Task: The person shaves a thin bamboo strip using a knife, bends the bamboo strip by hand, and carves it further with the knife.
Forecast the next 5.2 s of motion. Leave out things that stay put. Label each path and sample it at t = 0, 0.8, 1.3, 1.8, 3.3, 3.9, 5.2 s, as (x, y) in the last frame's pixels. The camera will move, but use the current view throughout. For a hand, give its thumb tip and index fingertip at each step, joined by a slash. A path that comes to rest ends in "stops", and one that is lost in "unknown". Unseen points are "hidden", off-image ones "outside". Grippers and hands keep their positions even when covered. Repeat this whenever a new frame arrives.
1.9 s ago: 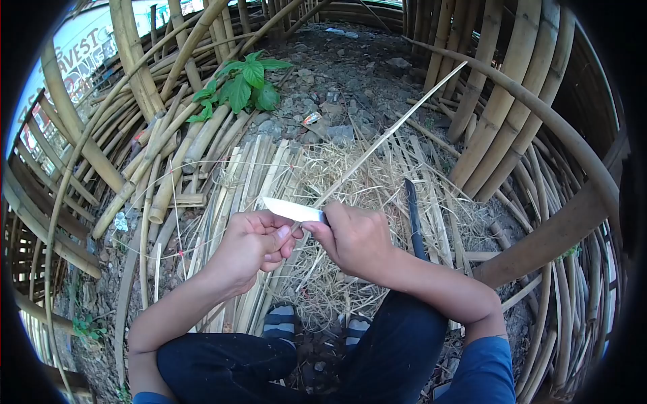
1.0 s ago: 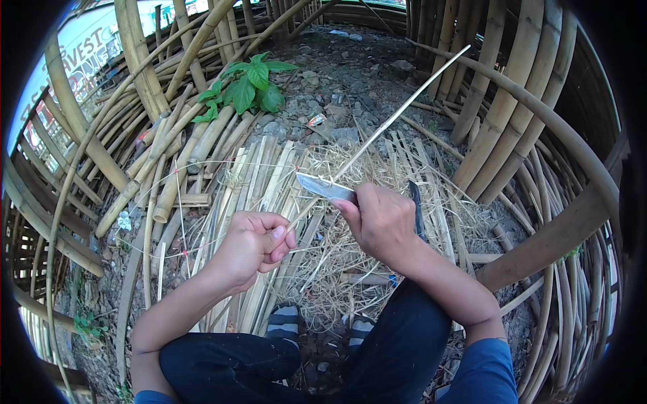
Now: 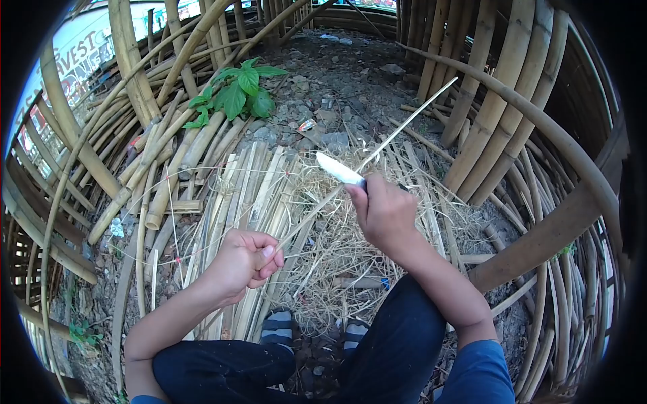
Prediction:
thin pale bamboo strip: (353, 175) (340, 178) (326, 149) (366, 170) (340, 168) (331, 182) (306, 193)
small knife with blue handle: (359, 182) (364, 173) (414, 158) (404, 164) (338, 190) (368, 174) (325, 207)
left hand: (277, 247)/(282, 260) (270, 242)/(276, 254) (255, 236)/(260, 248) (299, 240)/(308, 253) (296, 225)/(301, 226) (276, 242)/(282, 245) (255, 242)/(267, 257)
right hand: (347, 189)/(368, 194) (354, 174)/(378, 180) (413, 148)/(398, 172) (385, 151)/(373, 161) (323, 198)/(352, 201) (363, 176)/(380, 185) (317, 209)/(338, 212)

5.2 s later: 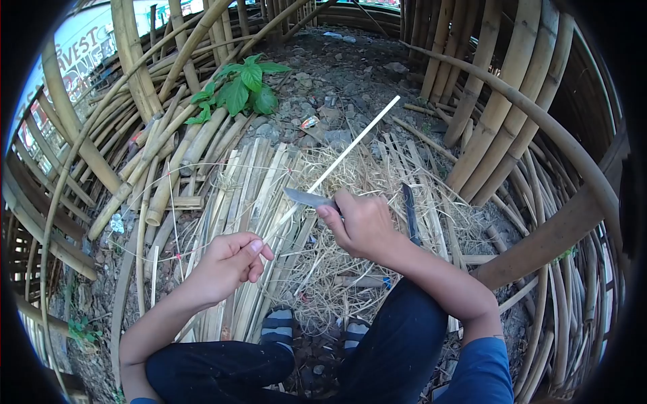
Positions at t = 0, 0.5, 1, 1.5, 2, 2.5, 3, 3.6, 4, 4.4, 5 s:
thin pale bamboo strip: (311, 191) (332, 177) (345, 180) (341, 183) (330, 192) (322, 215) (325, 173) (343, 173) (342, 184) (342, 185) (340, 180)
small knife with blue handle: (330, 205) (339, 198) (321, 219) (344, 203) (365, 183) (410, 157) (334, 203) (352, 190) (345, 201) (339, 210) (348, 199)
left hand: (258, 241)/(270, 256) (276, 236)/(275, 261) (288, 236)/(293, 258) (281, 241)/(285, 264) (268, 248)/(270, 272) (239, 279)/(240, 301) (270, 236)/(272, 263) (286, 240)/(284, 267) (288, 241)/(286, 266) (287, 243)/(287, 269) (286, 238)/(286, 263)
right hand: (322, 208)/(344, 211) (318, 215)/(348, 210) (304, 227)/(337, 223) (326, 210)/(360, 209) (354, 187)/(378, 193) (408, 159)/(417, 177) (321, 208)/(347, 211) (328, 211)/(359, 208) (333, 207)/(357, 212) (326, 218)/(353, 218) (333, 207)/(362, 209)

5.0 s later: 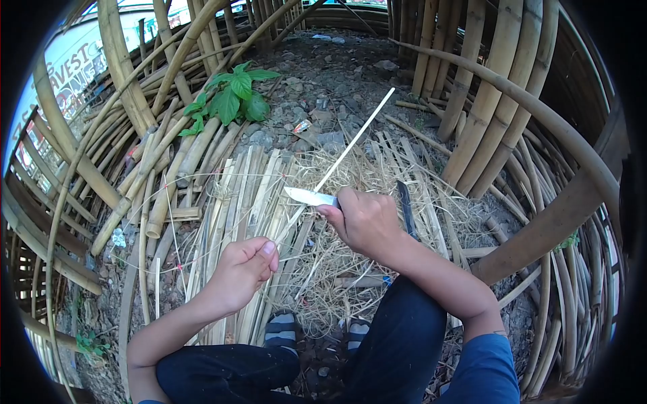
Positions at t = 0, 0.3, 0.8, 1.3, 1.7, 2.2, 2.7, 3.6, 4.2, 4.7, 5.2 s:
thin pale bamboo strip: (322, 183) (321, 186) (313, 199) (306, 218) (307, 238) (310, 182) (333, 175) (334, 171) (336, 175) (298, 171) (311, 161)
small knife with blue handle: (333, 201) (345, 193) (352, 194) (379, 174) (415, 164) (319, 206) (299, 232) (308, 223) (315, 224) (385, 143) (349, 173)
left hand: (273, 243)/(275, 268) (269, 245)/(270, 270) (256, 257)/(259, 283) (246, 276)/(247, 300) (238, 294)/(236, 316) (265, 249)/(274, 258) (285, 248)/(291, 251) (284, 242)/(293, 241) (280, 245)/(289, 245) (252, 243)/(260, 251) (260, 232)/(270, 241)
right hand: (318, 210)/(348, 210) (334, 197)/(357, 201) (340, 197)/(364, 199) (375, 178)/(391, 186) (416, 156)/(421, 181) (312, 210)/(337, 217) (288, 240)/(317, 236) (290, 234)/(328, 226) (294, 235)/(337, 227) (380, 145)/(393, 174) (357, 174)/(354, 187)

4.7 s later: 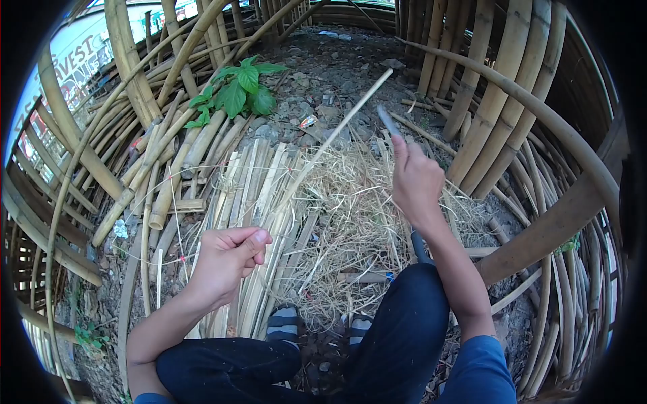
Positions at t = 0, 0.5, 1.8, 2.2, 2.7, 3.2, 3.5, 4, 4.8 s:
thin pale bamboo strip: (312, 163) (325, 153) (344, 160) (313, 159) (343, 160) (339, 161) (337, 165) (318, 185) (304, 219)
small knife with blue handle: (397, 138) (362, 166) (336, 212) (389, 161) (318, 209) (332, 201) (338, 201) (373, 172) (395, 168)
left hand: (264, 233)/(271, 241) (272, 222)/(282, 232) (280, 230)/(289, 249) (261, 228)/(269, 246) (286, 227)/(294, 250) (281, 229)/(288, 251) (280, 232)/(287, 253) (264, 249)/(270, 268) (241, 276)/(245, 295)
right hand: (392, 140)/(404, 169) (370, 168)/(366, 180) (318, 221)/(360, 212) (386, 160)/(393, 175) (304, 219)/(337, 213) (315, 209)/(353, 206) (323, 208)/(360, 205) (361, 176)/(389, 181) (390, 171)/(409, 178)

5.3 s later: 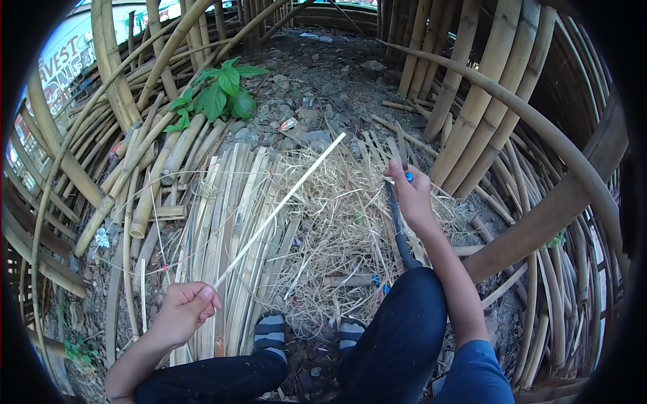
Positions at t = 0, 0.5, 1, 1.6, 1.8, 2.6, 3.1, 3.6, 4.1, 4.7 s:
thin pale bamboo strip: (271, 217) (310, 236) (314, 235) (313, 230) (316, 232) (336, 179) (353, 167) (347, 150) (365, 160) (363, 159)
small knife with blue handle: (406, 167) (407, 164) (415, 164) (432, 167) (440, 168) (338, 209) (365, 177) (309, 211) (288, 261) (289, 259)
left hand: (211, 288)/(220, 308) (238, 295)/(243, 319) (243, 293)/(247, 315) (239, 289)/(247, 291) (234, 288)/(242, 292) (262, 260)/(276, 274) (272, 250)/(289, 257) (279, 240)/(290, 245) (278, 259)/(286, 262) (275, 265)/(284, 255)
right hand: (391, 163)/(386, 178) (388, 162)/(368, 163) (398, 156)/(380, 163) (413, 148)/(412, 158) (429, 147)/(426, 156) (315, 216)/(315, 223) (339, 173)/(329, 188) (309, 219)/(317, 225) (288, 263)/(294, 288) (287, 262)/(288, 282)

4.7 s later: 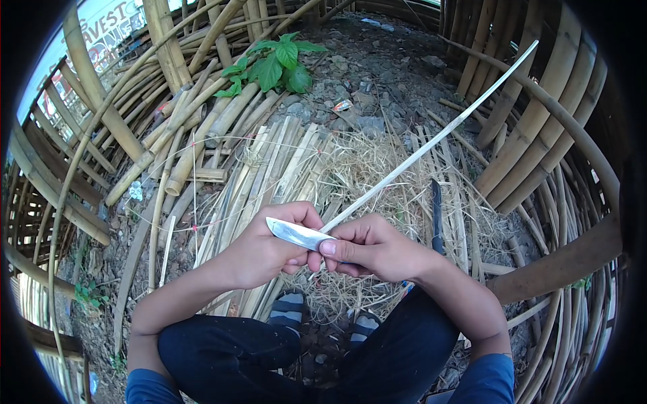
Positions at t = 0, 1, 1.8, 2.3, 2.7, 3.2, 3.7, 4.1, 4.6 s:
thin pale bamboo strip: (424, 150) (428, 144) (414, 141) (432, 153) (433, 153) (416, 143) (434, 150) (427, 149) (424, 147)
small knife with blue handle: (326, 243) (329, 239) (358, 208) (331, 231) (333, 234) (358, 200) (331, 235) (338, 226) (345, 216)
left hand: (310, 246)/(322, 238) (316, 236)/(329, 229) (315, 224)/(323, 226) (322, 235)/(331, 225) (320, 235)/(331, 228) (317, 225)/(325, 222) (323, 232)/(329, 228) (319, 231)/(330, 231) (318, 225)/(328, 227)
right hand: (324, 246)/(320, 267) (327, 241)/(326, 266) (356, 215)/(358, 239) (327, 233)/(320, 252) (328, 235)/(325, 259) (358, 202)/(355, 226) (329, 235)/(333, 263) (336, 231)/(336, 254) (348, 221)/(351, 242)

